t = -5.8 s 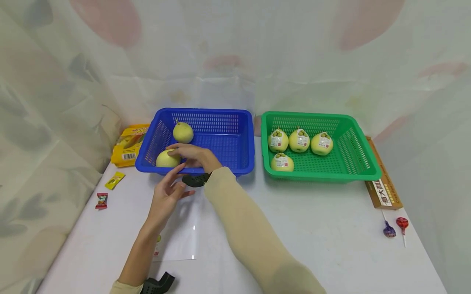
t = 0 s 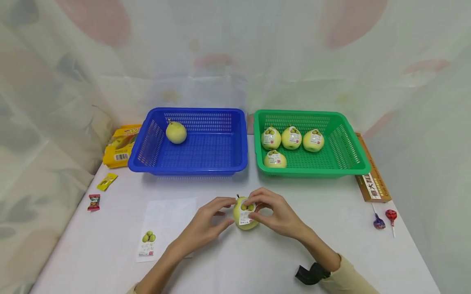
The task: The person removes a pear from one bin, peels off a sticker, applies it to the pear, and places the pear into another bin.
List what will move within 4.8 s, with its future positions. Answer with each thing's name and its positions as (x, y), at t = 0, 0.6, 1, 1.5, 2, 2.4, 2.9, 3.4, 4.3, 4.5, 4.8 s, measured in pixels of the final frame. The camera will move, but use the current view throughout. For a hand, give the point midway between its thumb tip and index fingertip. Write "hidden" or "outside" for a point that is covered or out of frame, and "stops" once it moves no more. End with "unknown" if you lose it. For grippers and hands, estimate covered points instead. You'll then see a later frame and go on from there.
yellow pear: (246, 214) (245, 213) (245, 211) (246, 213) (245, 213) (245, 213) (242, 213) (243, 210) (249, 210) (261, 202) (296, 157)
white sticker with pear picture: (247, 214) (248, 214) (248, 213) (249, 215) (248, 216) (247, 215) (243, 214) (243, 210) (251, 209) (264, 199) (298, 154)
left hand: (229, 214) (234, 211) (238, 211) (240, 212) (239, 211) (239, 210) (236, 201) (237, 205) (234, 203) (235, 196) (245, 189)
right hand: (242, 213) (242, 215) (241, 213) (245, 203) (239, 203) (242, 201) (242, 214) (243, 204) (243, 206) (256, 197) (290, 155)

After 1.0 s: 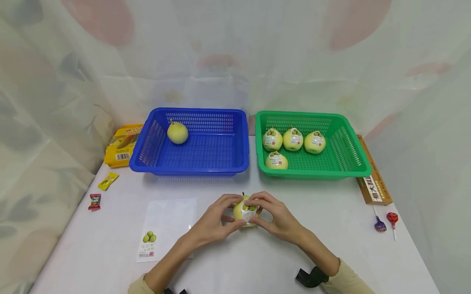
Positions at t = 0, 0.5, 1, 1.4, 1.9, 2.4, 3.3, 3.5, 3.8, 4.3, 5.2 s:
yellow pear: (247, 212) (247, 214) (246, 214) (246, 214) (244, 214) (244, 211) (250, 211) (263, 203) (298, 159) (300, 160) (301, 164)
white sticker with pear picture: (249, 214) (250, 216) (249, 217) (249, 216) (244, 215) (245, 211) (253, 210) (266, 200) (300, 156) (300, 156) (303, 163)
left hand: (239, 212) (241, 213) (241, 212) (240, 211) (237, 202) (239, 206) (235, 204) (237, 197) (247, 190) (257, 185) (239, 193)
right hand: (243, 214) (246, 204) (241, 204) (243, 202) (243, 215) (244, 205) (244, 207) (258, 198) (292, 156) (292, 155) (299, 147)

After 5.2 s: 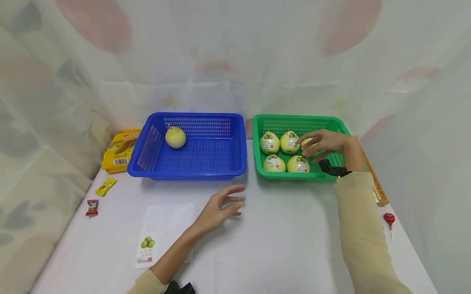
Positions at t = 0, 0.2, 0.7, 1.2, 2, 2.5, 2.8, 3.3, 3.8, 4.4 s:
yellow pear: (175, 137) (175, 137) (175, 137) (175, 137) (176, 138) (175, 139) (175, 139) (174, 138) (186, 139) (198, 140)
left hand: (237, 196) (212, 193) (167, 177) (168, 179) (170, 183) stops
right hand: (295, 149) (284, 140) (225, 136) (189, 147) (166, 129) (156, 134) (161, 133) (158, 134) (178, 131) (187, 136)

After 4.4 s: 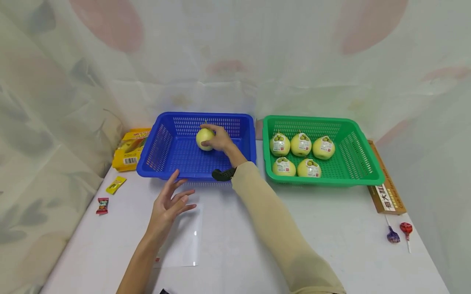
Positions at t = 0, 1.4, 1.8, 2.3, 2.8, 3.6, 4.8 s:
yellow pear: (206, 140) (231, 155) (266, 215) (267, 220) stops
left hand: (176, 184) (177, 184) (177, 184) (177, 183) (164, 196) (141, 250) (142, 251)
right hand: (195, 135) (221, 153) (255, 213) (257, 217) (261, 216) (161, 240) (146, 240)

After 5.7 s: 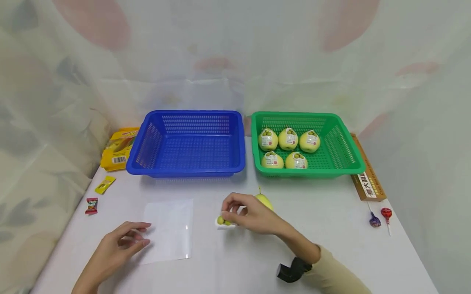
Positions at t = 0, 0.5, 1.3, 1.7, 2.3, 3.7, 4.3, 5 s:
yellow pear: (261, 209) (261, 209) (260, 211) (259, 211) (259, 212) (256, 213) (261, 216) (318, 154)
white sticker with pear picture: (225, 221) (263, 211) (263, 212) (262, 211) (261, 211) (258, 215) (267, 215) (323, 152)
left hand: (146, 235) (222, 223) (250, 207) (252, 205) (257, 210) (249, 202) (240, 191) (252, 176)
right hand: (217, 216) (257, 207) (257, 208) (257, 207) (257, 207) (256, 208) (252, 214) (309, 150)

